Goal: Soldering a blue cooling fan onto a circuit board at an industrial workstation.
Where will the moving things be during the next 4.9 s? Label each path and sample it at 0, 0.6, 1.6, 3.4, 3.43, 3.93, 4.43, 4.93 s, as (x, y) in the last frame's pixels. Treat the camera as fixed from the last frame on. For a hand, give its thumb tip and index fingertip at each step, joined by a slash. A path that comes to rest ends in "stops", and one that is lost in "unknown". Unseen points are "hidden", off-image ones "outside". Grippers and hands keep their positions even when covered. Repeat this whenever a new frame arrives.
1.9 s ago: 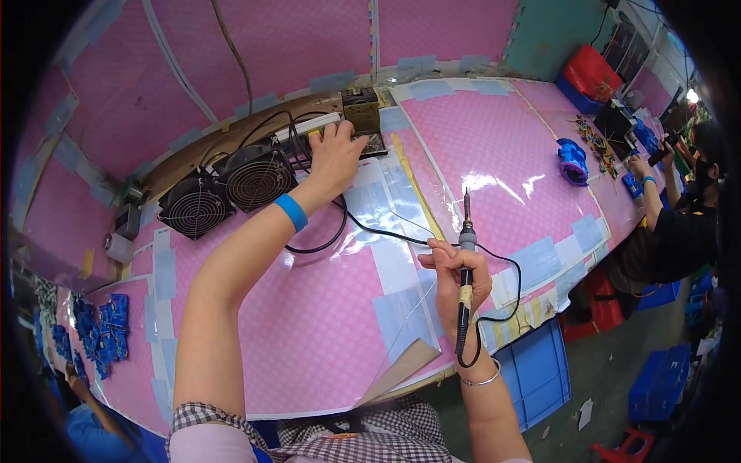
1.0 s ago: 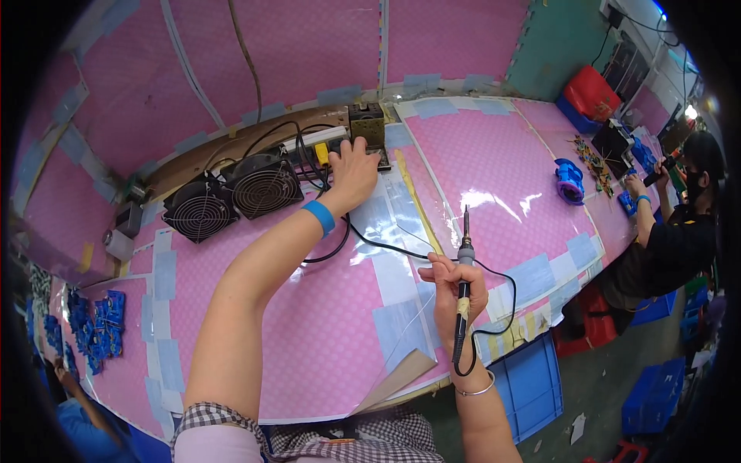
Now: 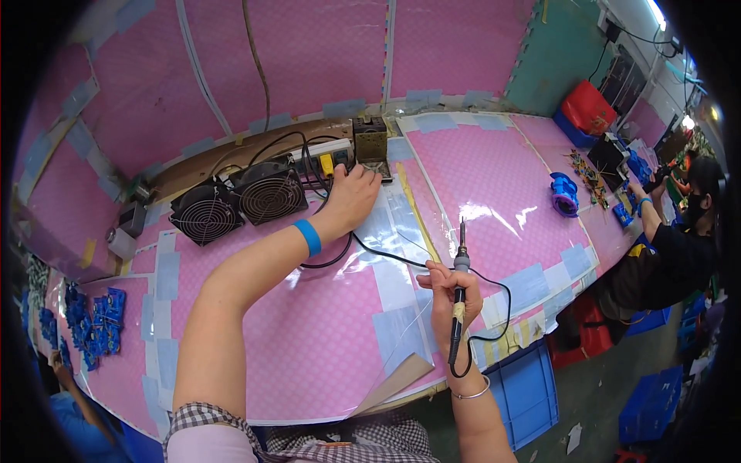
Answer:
soldering iron: (461, 272) (461, 272) (459, 273) (476, 232) (475, 232) (474, 231) (473, 229) hidden
thin solder wire: (430, 259) (430, 258) (428, 259) (446, 219) (446, 219) (444, 218) (443, 218) hidden
left hand: (366, 187)/(378, 171) (365, 183)/(381, 174) (366, 187)/(383, 176) (341, 168)/(366, 176) (341, 170)/(365, 178) (346, 173)/(365, 179) (345, 173)/(373, 178) (340, 177)/(363, 177)
right hand: (435, 273)/(445, 277) (435, 272)/(445, 278) (434, 273)/(444, 279) (450, 233)/(462, 240) stops

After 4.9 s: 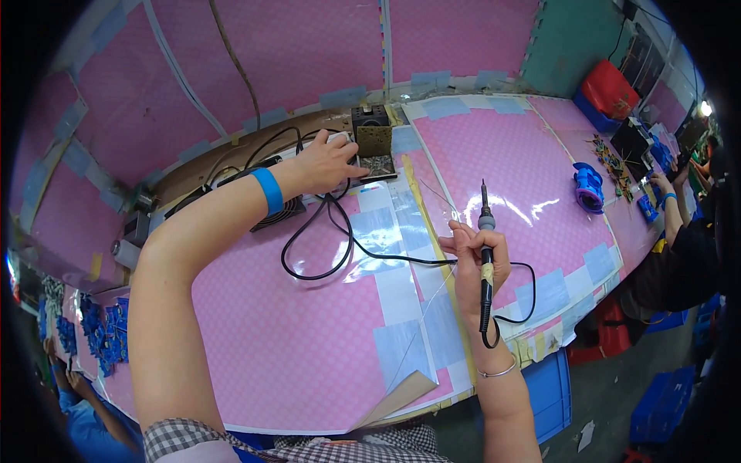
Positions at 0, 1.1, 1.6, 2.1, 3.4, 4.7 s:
left hand: (341, 174)/(367, 171) (362, 177)/(384, 162) (366, 135)/(367, 130) (368, 145)/(369, 140) (373, 172)/(372, 169) (393, 195)/(375, 158)

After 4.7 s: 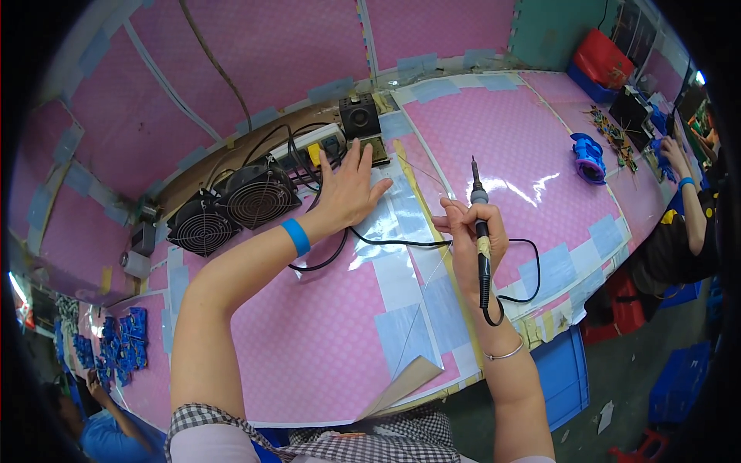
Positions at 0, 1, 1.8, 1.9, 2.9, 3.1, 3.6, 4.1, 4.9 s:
left hand: (388, 181)/(368, 147) (408, 152)/(412, 151) (386, 137)/(390, 132) (377, 133)/(381, 129) (413, 150)/(407, 149) (408, 147)/(408, 149) (413, 151)/(412, 148) (372, 124)/(370, 126) (371, 142)/(384, 125)

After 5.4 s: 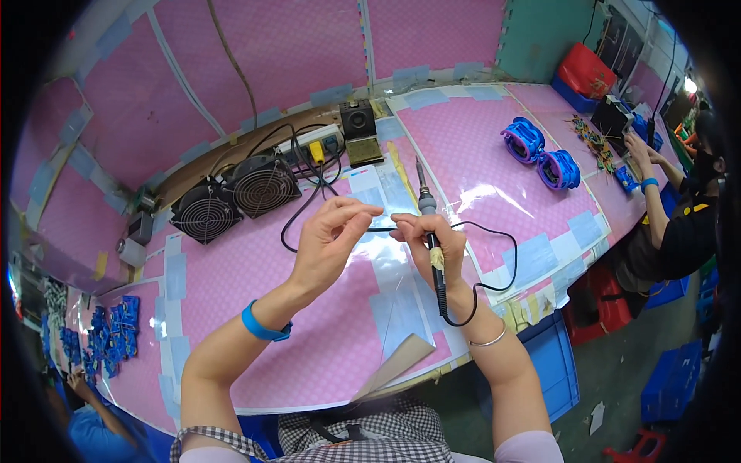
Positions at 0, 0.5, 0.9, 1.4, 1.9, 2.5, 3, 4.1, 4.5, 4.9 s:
soldering iron: (430, 218) (450, 118) (419, 111) (416, 110) (502, 127) (509, 125) (475, 148) (419, 189) (394, 165) (415, 157)
thin solder wire: (387, 215) (217, 326) (226, 358) hidden hidden (217, 356) hidden (232, 375) (227, 376) (222, 377)
blue plastic housing with circuit board: (523, 141) (523, 141) (523, 141) (523, 141) (523, 141) (494, 136) (453, 159) (286, 309) stops
left hand: (367, 221)/(377, 214) (209, 325)/(217, 332) (226, 363)/(236, 363) (228, 367)/(237, 366) (223, 364)/(231, 361) (217, 358)/(226, 355) (214, 343)/(225, 338) (221, 357)/(229, 357) (212, 371)/(224, 371) (213, 374)/(226, 373)
right hand: (403, 226)/(413, 229) (442, 102)/(438, 111) (409, 100)/(407, 100) (404, 99)/(403, 100) (490, 108)/(488, 111) (486, 144)/(507, 124) (447, 187)/(467, 152) (412, 165)/(403, 174) (376, 160)/(380, 155) (407, 142)/(402, 152)

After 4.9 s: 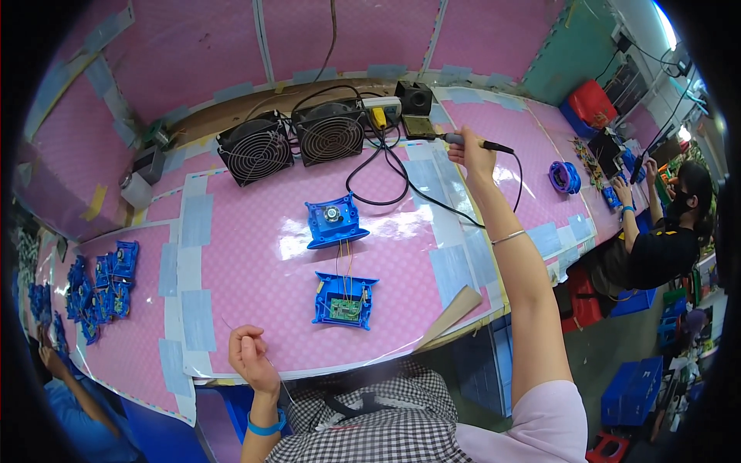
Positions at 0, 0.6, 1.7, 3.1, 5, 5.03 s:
soldering iron: (465, 141) (472, 144) (485, 158) (454, 155) (445, 275) (444, 275)
thin solder wire: (252, 337) (237, 333) (254, 333) (258, 332) (266, 309) (274, 309)
left hand: (243, 334)/(257, 333) (240, 336)/(256, 332) (246, 330)/(262, 328) (244, 330)/(263, 330) (253, 320)/(259, 311) (263, 317)/(268, 307)
right hand: (463, 128)/(453, 135) (471, 128)/(460, 135) (490, 148)/(480, 152) (441, 146)/(441, 141) (469, 284)/(447, 266) (468, 284)/(446, 268)

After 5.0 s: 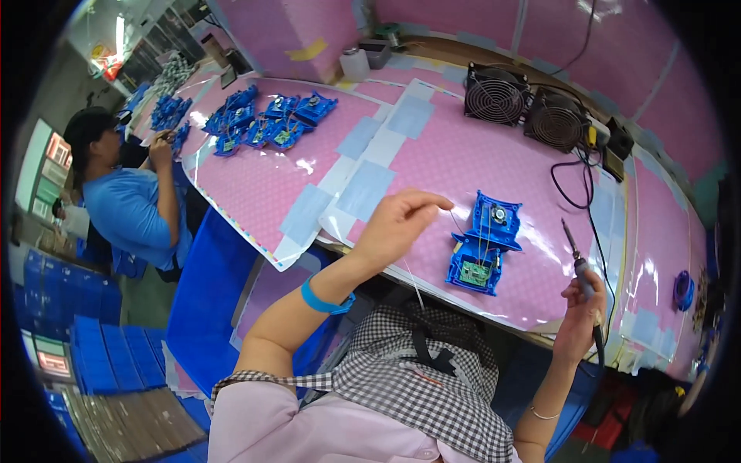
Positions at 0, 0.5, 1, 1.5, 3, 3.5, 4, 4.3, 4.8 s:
soldering iron: (584, 275) (533, 264) (528, 264) (522, 263) (538, 257) stops
thin solder wire: (452, 212) (471, 220) (471, 219) (471, 218) hidden (488, 222) (441, 207) (478, 212) (491, 223)
left hand: (439, 212)/(446, 208) (460, 227)/(466, 219) stops
right hand: (597, 293)/(586, 272) (532, 264)/(531, 253) unknown

